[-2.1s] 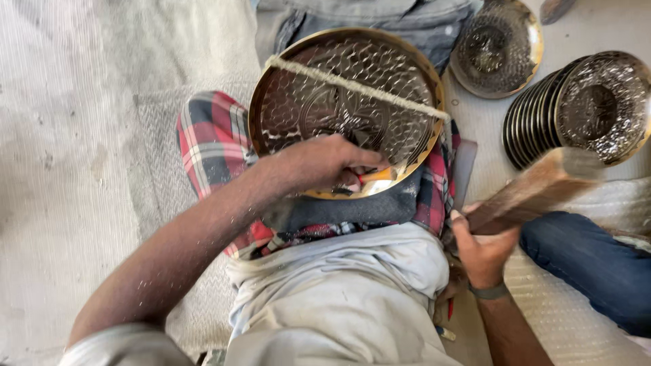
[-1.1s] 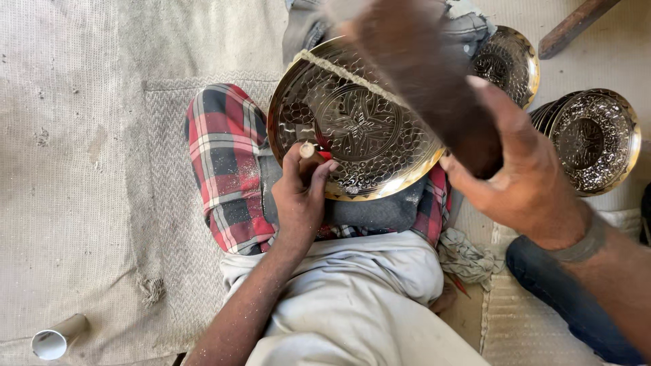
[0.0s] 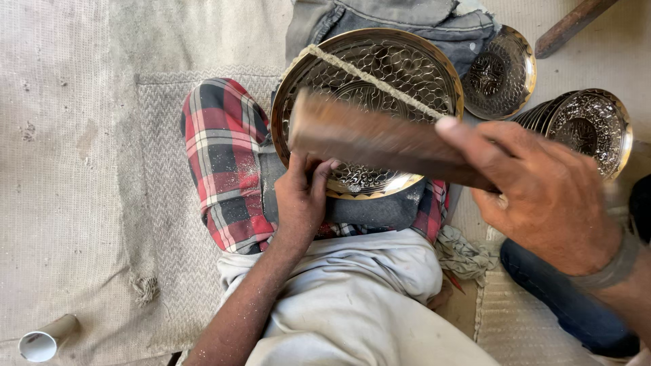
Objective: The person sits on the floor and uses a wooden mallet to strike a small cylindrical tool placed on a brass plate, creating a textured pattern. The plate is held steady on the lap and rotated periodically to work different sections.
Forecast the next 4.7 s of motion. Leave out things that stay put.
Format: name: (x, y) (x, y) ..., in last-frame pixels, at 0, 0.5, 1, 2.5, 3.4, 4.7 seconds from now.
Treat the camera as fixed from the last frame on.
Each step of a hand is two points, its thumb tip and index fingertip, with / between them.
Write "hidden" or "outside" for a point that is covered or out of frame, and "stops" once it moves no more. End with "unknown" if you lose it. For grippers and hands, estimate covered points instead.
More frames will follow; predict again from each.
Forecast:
wooden mallet: (412, 145) (430, 151) (478, 123) (479, 163) (469, 171) (464, 182)
small orange-handled chisel: (315, 163) (321, 160) (359, 141) (372, 154) (376, 153) (378, 152)
left hand: (331, 162)/(318, 145) (337, 164)/(321, 147) (363, 163)/(356, 127) (366, 173)/(380, 139) (370, 174)/(381, 140) (373, 171)/(386, 139)
right hand: (486, 176)/(443, 134) (490, 167)/(435, 126) (475, 196)/(513, 135) (481, 216)/(499, 164) (465, 222)/(501, 171) (482, 216)/(512, 168)

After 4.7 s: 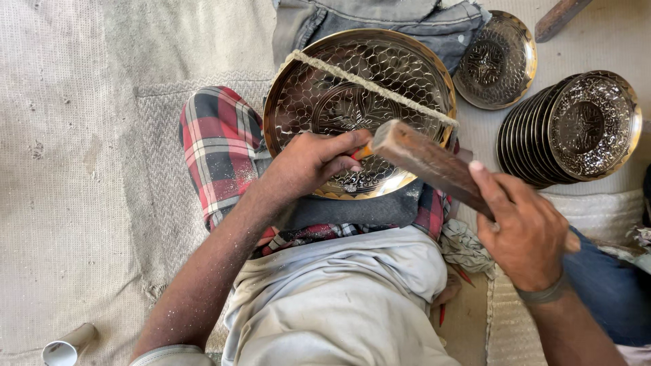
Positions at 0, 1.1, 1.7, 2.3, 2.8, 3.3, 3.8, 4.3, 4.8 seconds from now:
wooden mallet: (453, 176) (538, 161) (399, 119) (404, 130) (420, 153) (485, 88) (422, 143) (430, 135) (398, 115)
small orange-handled chisel: (363, 151) (317, 157) (320, 151) (319, 154) (317, 153) (315, 152) (308, 155) (312, 157) (312, 151)
left hand: (359, 171)/(371, 138) (332, 165)/(314, 147) (332, 163)/(317, 141) (332, 166)/(318, 143) (330, 167)/(321, 146) (328, 165)/(314, 141) (324, 167)/(304, 143) (327, 168)/(307, 145) (327, 166)/(310, 145)
right hand: (474, 209)/(498, 159) (425, 179)/(490, 136) (458, 157)/(421, 109) (471, 165)/(438, 117) (485, 164)/(439, 118) (465, 170)/(466, 101) (465, 168)/(443, 115) (466, 146)/(421, 105) (452, 156)/(417, 101)

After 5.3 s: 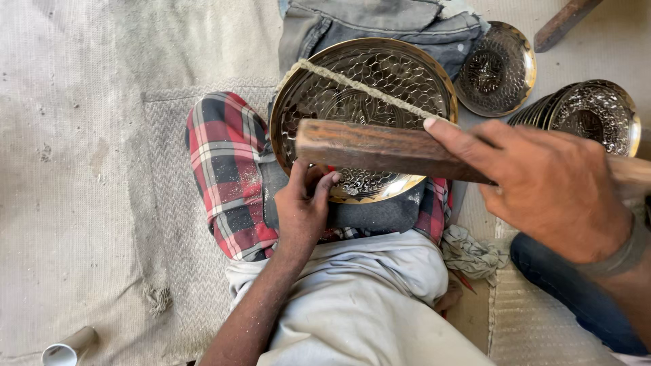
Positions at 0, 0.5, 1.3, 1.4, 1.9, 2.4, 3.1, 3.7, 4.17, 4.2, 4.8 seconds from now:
wooden mallet: (432, 153) (457, 89) (421, 140) (419, 139) (444, 159) (421, 145) (441, 150) (438, 172) (467, 159) (478, 152) (436, 167)
small orange-handled chisel: (320, 170) (316, 158) (323, 157) (323, 156) (327, 159) (325, 157) (352, 156) (358, 155) (361, 155) stops
left hand: (334, 175)/(319, 160) (329, 173)/(314, 150) (333, 172)/(319, 147) (335, 172)/(319, 148) (335, 171)/(321, 141) (332, 171)/(322, 140) (350, 173)/(352, 138) (354, 175)/(362, 141) (357, 173)/(366, 138) (357, 173)/(367, 136) (356, 175)/(367, 142)
right hand: (483, 170)/(434, 117) (480, 178)/(443, 120) (458, 168)/(444, 107) (471, 166)/(445, 114) (471, 178)/(456, 122) (482, 178)/(457, 136) (454, 197)/(479, 153) (461, 202)/(476, 159) (455, 210)/(472, 173) (454, 210)/(473, 173) (459, 212)/(478, 176)

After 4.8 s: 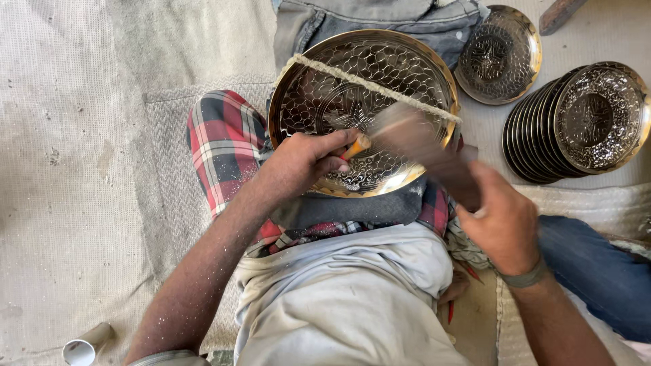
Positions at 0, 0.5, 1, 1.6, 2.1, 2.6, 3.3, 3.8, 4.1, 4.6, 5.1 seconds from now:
wooden mallet: (432, 158) (452, 148) (451, 146) (438, 155) (478, 147) (447, 168) (451, 172) (493, 168) (448, 173) (446, 162) (407, 114)
small orange-handled chisel: (356, 148) (354, 148) (355, 150) (353, 148) (353, 147) (374, 153) (375, 157) (375, 160) (375, 154) (372, 142) (326, 153)
left hand: (349, 169)/(360, 135) (350, 165)/(356, 134) (353, 167)/(358, 135) (351, 166)/(359, 134) (350, 164)/(357, 129) (365, 166)/(386, 139) (363, 170)/(390, 141) (361, 172)/(387, 147) (364, 170)/(388, 139) (362, 148)/(383, 133) (328, 170)/(318, 137)
right hand: (458, 203)/(475, 165) (457, 197)/(475, 154) (463, 186)/(481, 150) (469, 186)/(486, 149) (475, 187)/(502, 152) (455, 204)/(479, 171) (465, 197)/(480, 179) (469, 197)/(491, 178) (465, 204)/(481, 184) (444, 204)/(464, 179) (428, 169)/(458, 115)

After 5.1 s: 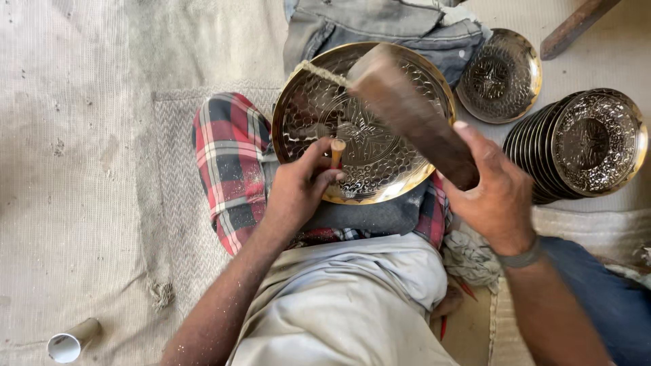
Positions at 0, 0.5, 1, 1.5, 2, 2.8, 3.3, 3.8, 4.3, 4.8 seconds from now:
wooden mallet: (419, 120) (434, 148) (425, 142) (430, 131) (441, 161) (432, 170) (453, 149) (439, 161) (517, 137) (474, 119)
small orange-handled chisel: (337, 155) (337, 152) (339, 151) (339, 152) (341, 152) (349, 158) (353, 154) (355, 155) (355, 155) (306, 153)
left hand: (338, 172)/(329, 139) (341, 172)/(331, 140) (343, 173)/(334, 140) (343, 172)/(337, 138) (343, 172)/(337, 139) (346, 173)/(354, 138) (349, 173)/(356, 141) (348, 172)/(359, 140) (348, 174)/(357, 143) (315, 168)/(303, 143)
right hand: (437, 176)/(471, 123) (472, 179)/(449, 137) (466, 189)/(469, 129) (472, 191)/(460, 137) (471, 192)/(459, 142) (453, 201)/(467, 146) (453, 209)/(466, 153) (457, 212)/(462, 158) (453, 200)/(494, 148) (423, 186)/(469, 139)

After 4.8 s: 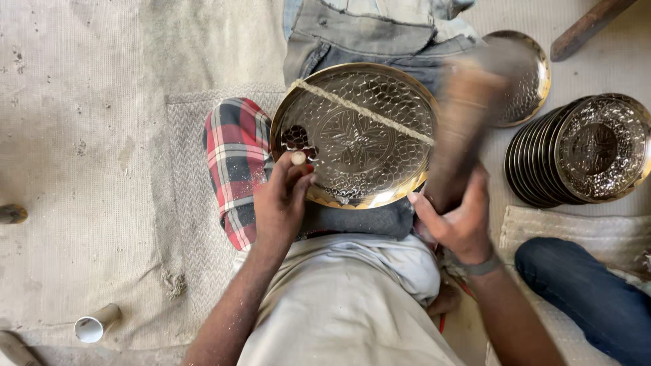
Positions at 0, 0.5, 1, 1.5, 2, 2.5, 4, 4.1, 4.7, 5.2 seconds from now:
wooden mallet: (460, 137) (382, 122) (385, 140) (383, 157) (403, 171) (467, 127) (507, 163) (490, 194) (457, 204) (516, 208)
small orange-handled chisel: (301, 163) (299, 159) (300, 159) (304, 168) (304, 162) (324, 138) (376, 178) (380, 180) (386, 186) (386, 187)
large engraved brass plate: (356, 135) (356, 135) (356, 135) (356, 135) (356, 135) (369, 138) (363, 139) stops
left hand: (309, 176)/(298, 154) (310, 174)/(294, 150) (309, 174)/(294, 149) (312, 174)/(300, 153) (308, 176)/(297, 152) (331, 154)/(325, 127) (367, 196)/(387, 160) (370, 196)/(395, 166) (372, 201)/(399, 174) (371, 202)/(400, 176)
right hand: (411, 197)/(454, 157) (428, 170)/(408, 119) (430, 176)/(413, 126) (432, 180)/(404, 135) (428, 194)/(418, 137) (422, 181)/(462, 153) (456, 206)/(488, 183) (469, 227)/(493, 203) (466, 239)/(486, 211) (465, 243)/(486, 219)

